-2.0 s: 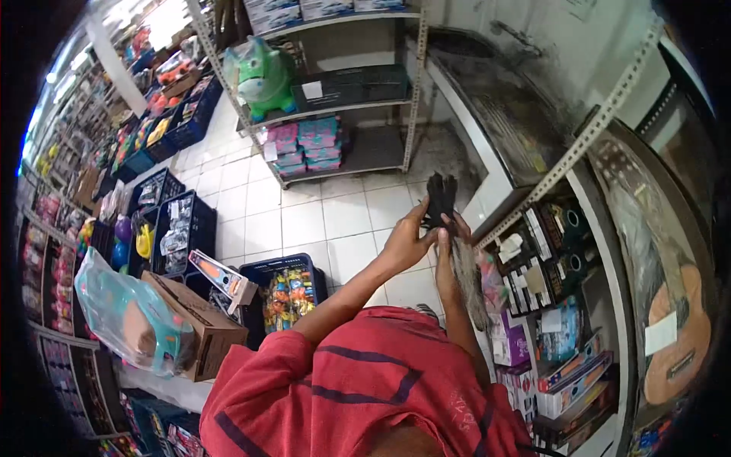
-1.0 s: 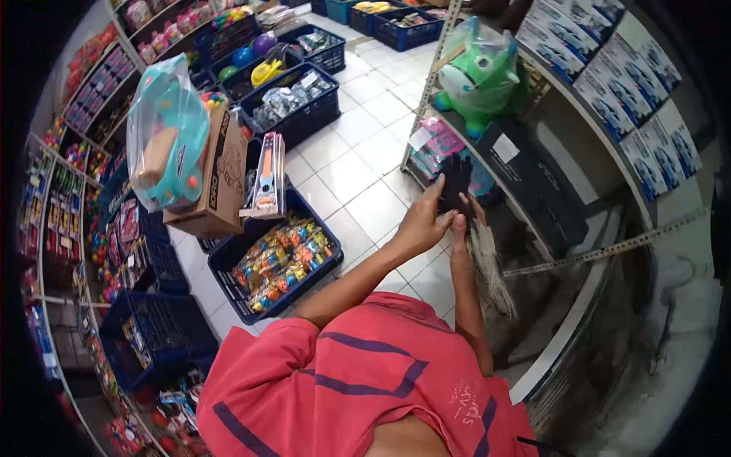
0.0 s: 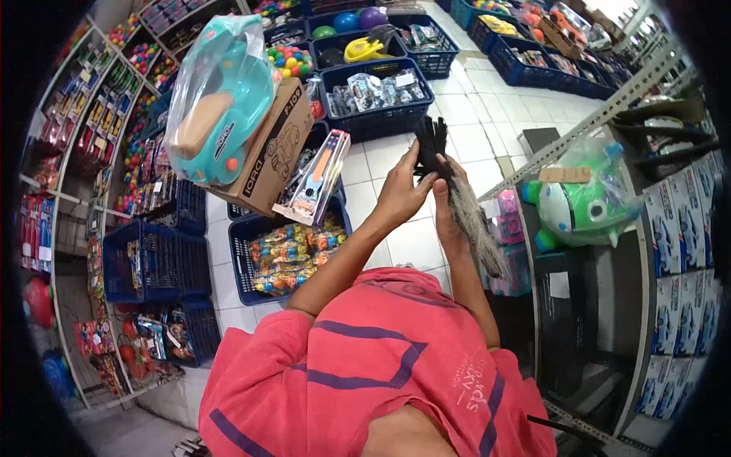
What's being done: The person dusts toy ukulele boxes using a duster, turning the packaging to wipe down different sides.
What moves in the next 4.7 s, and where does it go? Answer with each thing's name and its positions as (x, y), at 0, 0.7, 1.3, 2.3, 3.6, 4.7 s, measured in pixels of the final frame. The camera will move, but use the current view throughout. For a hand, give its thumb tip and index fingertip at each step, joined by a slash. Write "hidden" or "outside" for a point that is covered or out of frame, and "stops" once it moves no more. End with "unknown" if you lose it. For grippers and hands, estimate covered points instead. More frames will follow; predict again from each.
black and grey feather duster: (455, 192) (371, 99) (345, 82) (328, 130) (346, 116) (354, 51)
boxed blue toy ukulele: (318, 178) (318, 178) (318, 178) (318, 178) (333, 158) (335, 88)
left hand: (436, 176)/(416, 141) (351, 102)/(326, 100) (333, 95)/(310, 103) (324, 158)/(308, 157) (336, 150)/(313, 143) (341, 81)/(311, 80)
right hand: (439, 181)/(442, 158) (350, 93)/(349, 86) (329, 76)/(324, 81) (318, 131)/(322, 135) (341, 111)/(336, 118) (344, 47)/(335, 46)

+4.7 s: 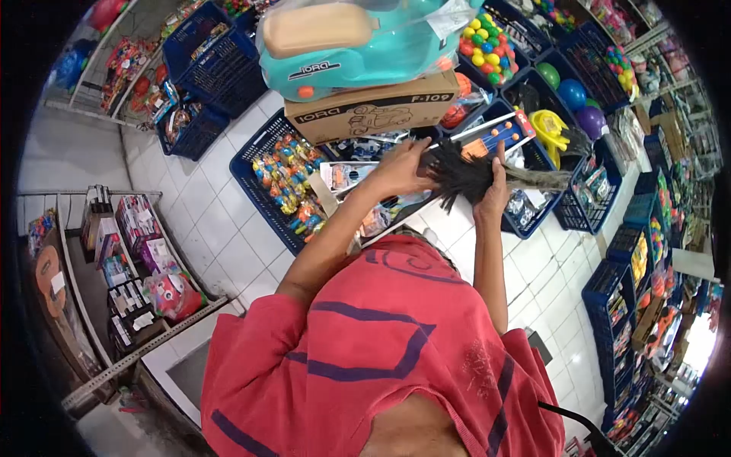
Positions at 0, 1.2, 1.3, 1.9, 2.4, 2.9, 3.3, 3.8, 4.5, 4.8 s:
black and grey feather duster: (497, 176) (540, 57) (495, 78) (511, 136) (591, 143) (576, 225) (549, 298) (548, 237) (523, 271) (515, 295)
boxed blue toy ukulele: (434, 174) (402, 133) (388, 141) (425, 164) (464, 160) (451, 233) (420, 267) (438, 246) (419, 268) (427, 268)
left hand: (435, 187)/(424, 140) (412, 122)/(374, 108) (396, 130)/(356, 115) (439, 153)/(401, 153) (477, 159)/(446, 156) (477, 245)/(431, 248) (433, 286)/(398, 286) (444, 271)/(408, 250) (449, 315)/(376, 291) (453, 315)/(394, 288)
right hand: (495, 160)/(496, 141) (505, 45)/(508, 28) (462, 79)/(461, 64) (498, 150)/(490, 138) (583, 178)/(574, 160) (564, 258)/(558, 247) (536, 327)/(525, 320) (528, 274)/(515, 275) (514, 323)/(490, 286) (510, 332)/(496, 306)

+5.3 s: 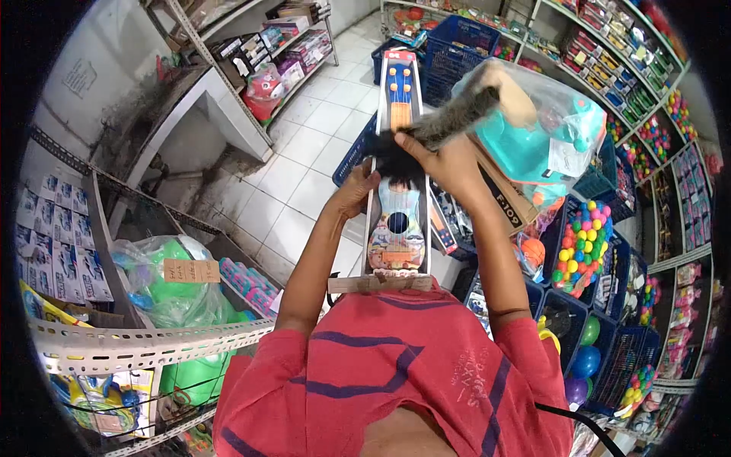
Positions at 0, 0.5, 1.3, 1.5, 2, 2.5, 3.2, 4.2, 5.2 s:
black and grey feather duster: (432, 129) (437, 129) (438, 124) (425, 141) (426, 167) (431, 217) (527, 351) (457, 456) outside
boxed blue toy ukulele: (399, 171) (401, 167) (398, 163) (396, 165) (383, 173) (388, 218) (455, 347) (414, 419) (502, 452)
left hand: (380, 171)/(387, 157) (385, 168)/(388, 153) (382, 181)/(384, 157) (378, 183)/(386, 166) (365, 194)/(369, 168) (363, 238)/(377, 204) (429, 378)/(440, 326) (387, 433)/(408, 399) outside/(499, 435)
right hand: (399, 140)/(413, 136) (404, 137)/(416, 131) (407, 138)/(416, 129) (400, 162)/(408, 152) (398, 181)/(399, 162) (402, 216)/(418, 209) (499, 351)/(508, 338) (435, 449)/(448, 442) outside

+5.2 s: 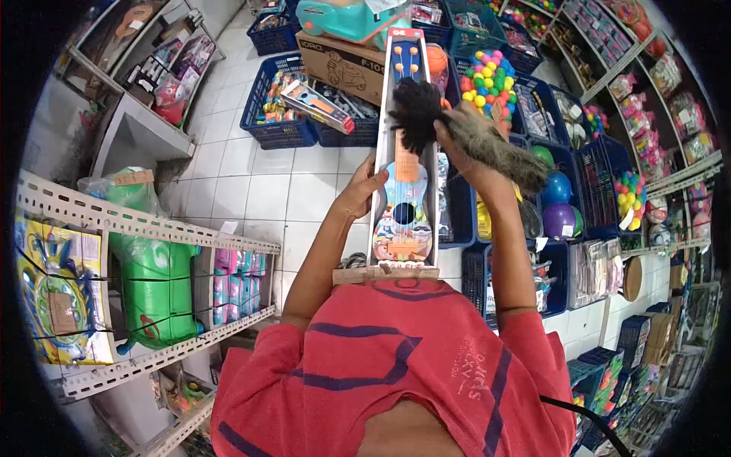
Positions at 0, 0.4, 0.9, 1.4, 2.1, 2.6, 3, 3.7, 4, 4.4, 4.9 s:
black and grey feather duster: (466, 134) (528, 152) (536, 155) (528, 153) (486, 195) (489, 191) (506, 195) (518, 204) (534, 183) (525, 197) (534, 211)
boxed blue toy ukulele: (405, 158) (456, 166) (472, 169) (468, 171) (465, 173) (462, 175) (466, 174) (462, 170) (463, 163) (459, 154) (452, 155)
left hand: (389, 170)/(393, 150) (446, 177)/(443, 156) (465, 185)/(459, 162) (462, 203)/(449, 168) (459, 222)/(443, 177) (456, 220)/(445, 179) (459, 228)/(445, 179) (451, 214)/(437, 183) (453, 206)/(440, 178) (451, 195)/(433, 166) (448, 193)/(439, 174)
right hand: (440, 130)/(449, 123) (507, 158)/(511, 144) (517, 161)/(521, 150) (513, 158)/(513, 149) (472, 219)/(487, 215) (476, 213)/(482, 208) (491, 211)/(488, 199) (499, 221)/(502, 206) (515, 189)/(516, 178) (507, 212)/(512, 199) (509, 218)/(511, 210)

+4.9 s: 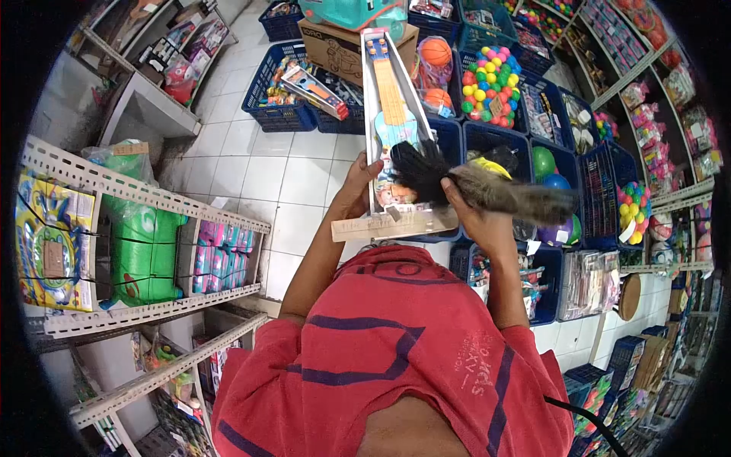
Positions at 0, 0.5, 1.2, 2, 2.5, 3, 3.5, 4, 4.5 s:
black and grey feather duster: (476, 186) (426, 203) (433, 183) (462, 195) (489, 184) (485, 207) (460, 219) (351, 232) (328, 247)
boxed blue toy ukulele: (396, 128) (413, 167) (406, 137) (405, 135) (405, 152) (410, 177) (373, 186) (326, 203) (312, 213)
left hand: (382, 165)/(389, 150) (372, 167)/(394, 163) (381, 176)/(372, 131) (411, 158)/(361, 109) (398, 159)/(360, 113) (407, 182)/(374, 132) (371, 193)/(350, 152) (334, 214)/(288, 152) (321, 205)/(261, 154)
right hand: (442, 191)/(448, 183) (425, 198)/(426, 183) (418, 172)/(426, 154) (434, 178)/(445, 172) (463, 170)/(465, 162) (457, 199)/(461, 187) (421, 201)/(428, 191) (321, 221)/(330, 206) (304, 234)/(309, 217)

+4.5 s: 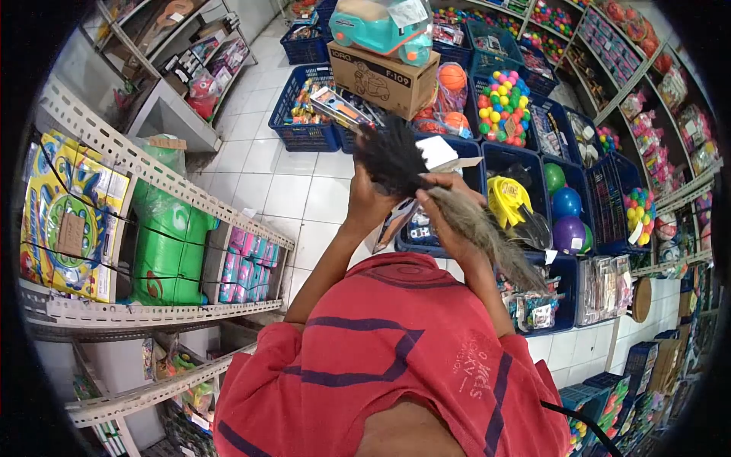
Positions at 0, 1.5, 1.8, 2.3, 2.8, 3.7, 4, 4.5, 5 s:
black and grey feather duster: (445, 202) (470, 185) (469, 184) (475, 180) (468, 177) (475, 189) (477, 184) (465, 187) (438, 181)
boxed blue toy ukulele: (407, 189) (411, 185) (409, 185) (412, 183) (409, 182) (404, 170) (401, 168) (412, 186) (410, 192)
left hand: (410, 185)/(367, 132) (413, 187)/(365, 134) (414, 184)/(364, 134) (412, 182)/(363, 133) (413, 182)/(365, 131) (399, 165)/(352, 132) (400, 166)/(349, 131) (415, 189)/(373, 128) (418, 213)/(398, 134)
right hand: (425, 191)/(428, 179) (444, 173)/(449, 165) (447, 175)/(455, 168) (455, 169)/(460, 163) (449, 170)/(455, 160) (455, 177)/(462, 172) (459, 175)/(462, 172) (441, 177)/(446, 160) (422, 202)/(433, 159)

